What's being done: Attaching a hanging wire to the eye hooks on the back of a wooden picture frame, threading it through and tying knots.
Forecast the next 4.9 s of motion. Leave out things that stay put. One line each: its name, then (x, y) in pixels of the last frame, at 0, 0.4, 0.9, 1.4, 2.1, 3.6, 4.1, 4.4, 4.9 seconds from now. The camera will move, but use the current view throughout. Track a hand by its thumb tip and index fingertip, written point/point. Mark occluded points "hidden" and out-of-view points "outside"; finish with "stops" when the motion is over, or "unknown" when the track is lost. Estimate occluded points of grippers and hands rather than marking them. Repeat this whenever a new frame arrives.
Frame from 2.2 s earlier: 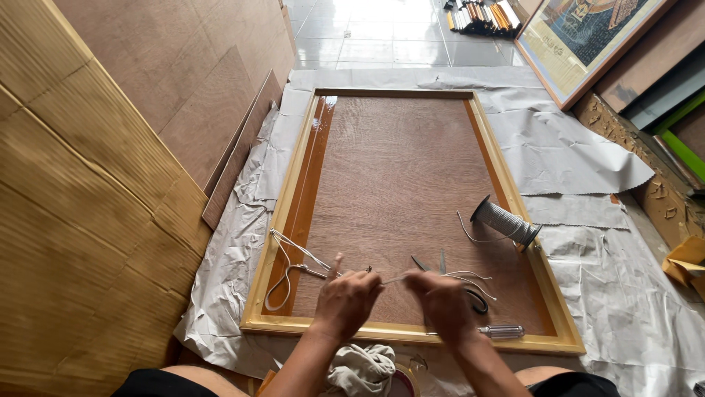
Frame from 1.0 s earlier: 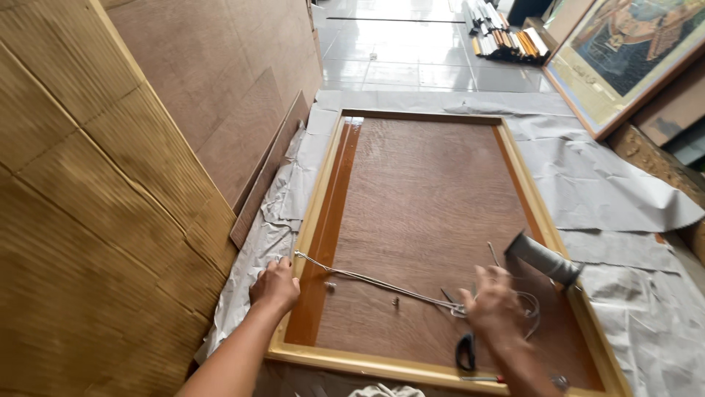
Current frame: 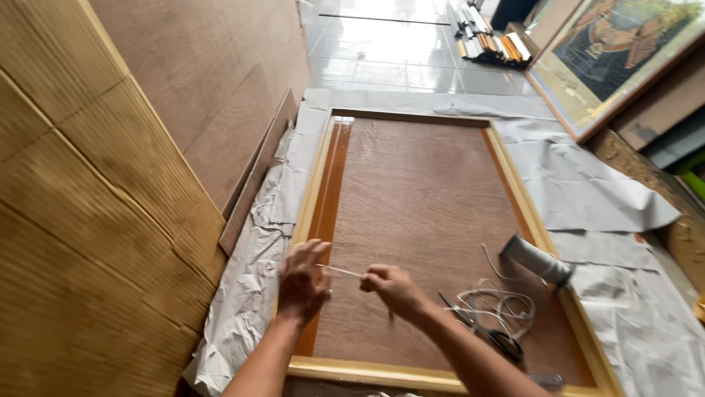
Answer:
white hanging cord: (463, 307) (464, 277) (527, 299) (490, 344) (411, 313) (431, 327) (411, 320) stops
left hand: (324, 274)/(330, 245) (467, 308)/(453, 274) (477, 299)/(470, 319) (470, 295)/(474, 273) (410, 315)/(405, 318) (438, 341)/(436, 330) (408, 314)/(410, 300) (406, 307)/(409, 294) (406, 310)/(407, 304)
right hand: (359, 279)/(358, 289) (496, 275)/(488, 281) outside (545, 274)/(532, 274) (417, 319)/(416, 318) (408, 339)/(403, 338) (413, 321)/(411, 321) stops

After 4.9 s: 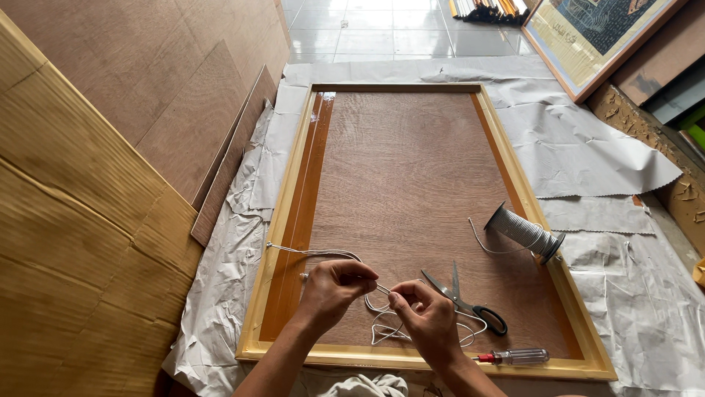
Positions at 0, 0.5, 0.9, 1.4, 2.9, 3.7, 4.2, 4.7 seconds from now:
white hanging cord: (382, 291) (356, 276) (336, 274) (326, 267) (326, 273) stops
left hand: (378, 286)/(379, 279) (318, 262)/(318, 256) (272, 262)/(275, 240) (267, 260)/(270, 257) (263, 263)/(262, 261) (260, 245)/(258, 244) (264, 238)/(264, 231) (267, 250)/(270, 243)
right hand: (391, 295)/(390, 300) (348, 260)/(348, 254) (299, 233)/(297, 229) (273, 238)/(275, 237) (269, 243)/(276, 242) (268, 245)/(269, 246) (272, 239)/(264, 237) (273, 241)/(270, 243)

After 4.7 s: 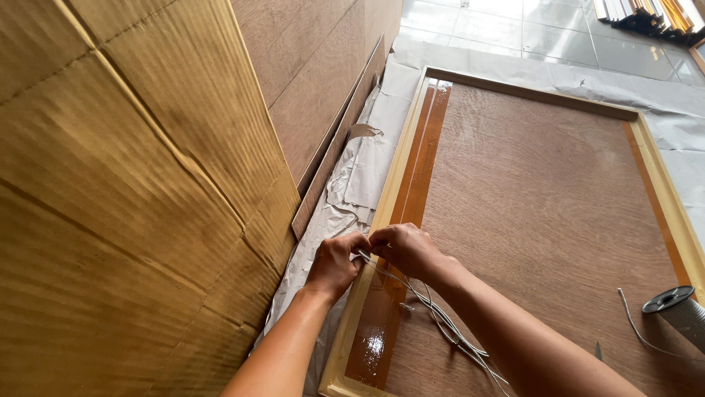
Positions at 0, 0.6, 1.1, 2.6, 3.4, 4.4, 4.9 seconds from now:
white hanging cord: (434, 310) (434, 310) (434, 310) (392, 293) (514, 351) (465, 342) (461, 354)
left hand: (365, 258)/(372, 251) (359, 249)/(368, 244) (374, 265)/(368, 257) (468, 304)/(487, 349) (403, 248)/(421, 252) (374, 303)/(357, 267) (377, 309)/(358, 268)
right hand: (375, 250)/(370, 251) (372, 247)/(368, 250) (374, 257)/(370, 234) (454, 297)/(491, 336) (563, 347)/(570, 356) (370, 273)/(379, 289) (480, 288)/(459, 289)

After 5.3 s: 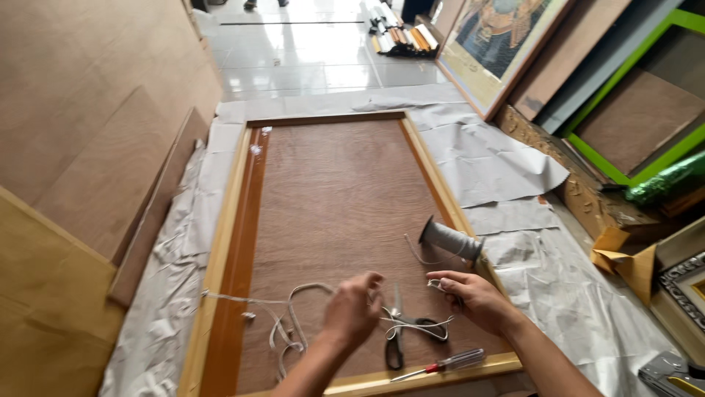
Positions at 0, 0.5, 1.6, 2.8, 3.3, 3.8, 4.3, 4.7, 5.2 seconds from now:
white hanging cord: (314, 303) (383, 316) (478, 319) (476, 318) (476, 322) (473, 320) stops
left hand: (379, 294)/(383, 281) (475, 273)/(469, 272) (482, 269)/(480, 268) (482, 266)/(484, 264) (481, 269)/(483, 265) (487, 261)/(484, 262) (487, 259)/(484, 266) (487, 264)/(486, 263) (490, 260)/(489, 264)
right hand: (439, 282)/(426, 278) (475, 277)/(472, 273) (505, 277)/(506, 272) (495, 270)/(501, 267) (489, 279)/(500, 272) (487, 272)/(499, 269) (490, 270)/(503, 272) (487, 268)/(489, 263) (492, 267)/(492, 260)

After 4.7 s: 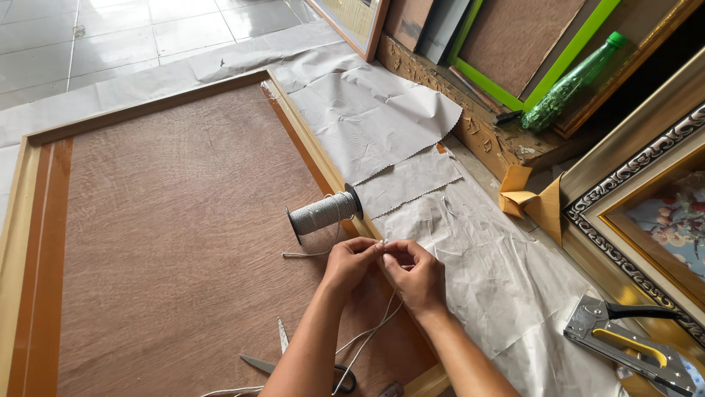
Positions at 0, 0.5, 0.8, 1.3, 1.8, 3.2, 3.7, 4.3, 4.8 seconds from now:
white hanging cord: (374, 329) (375, 329) (376, 329) (376, 330) (377, 329) (376, 330) (375, 329) (372, 325) (374, 311)
right hand: (383, 256)/(385, 249) (388, 256)/(388, 244) (375, 261)/(374, 248) (398, 251)/(393, 243) (397, 257)/(386, 248) (387, 251)/(381, 246) (399, 244)/(391, 240) (392, 243)/(393, 247) (381, 242)/(390, 224)

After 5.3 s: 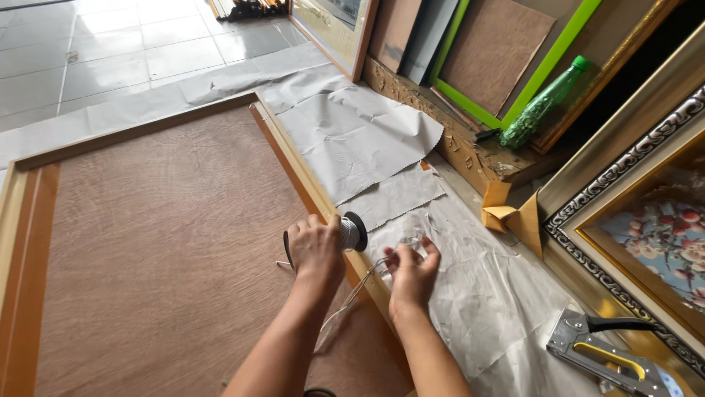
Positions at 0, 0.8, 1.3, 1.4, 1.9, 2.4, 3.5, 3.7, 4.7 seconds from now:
white hanging cord: (352, 296) (373, 279) (339, 322) (332, 342) outside outside (335, 340) (356, 305) (350, 321)
spool of white cord: (335, 237) (455, 268) stops
left hand: (337, 254)/(331, 225) (355, 270)/(334, 257) (316, 358)/(317, 360) (306, 363)/(303, 343) outside outside (293, 316)/(287, 322) (357, 267)/(351, 263) (364, 275)/(372, 274)
right hand: (398, 247)/(423, 238) (409, 260)/(410, 242) (284, 378)/(272, 379) outside outside outside (359, 293)/(359, 283) (394, 261)/(401, 252) (383, 278)/(386, 279)

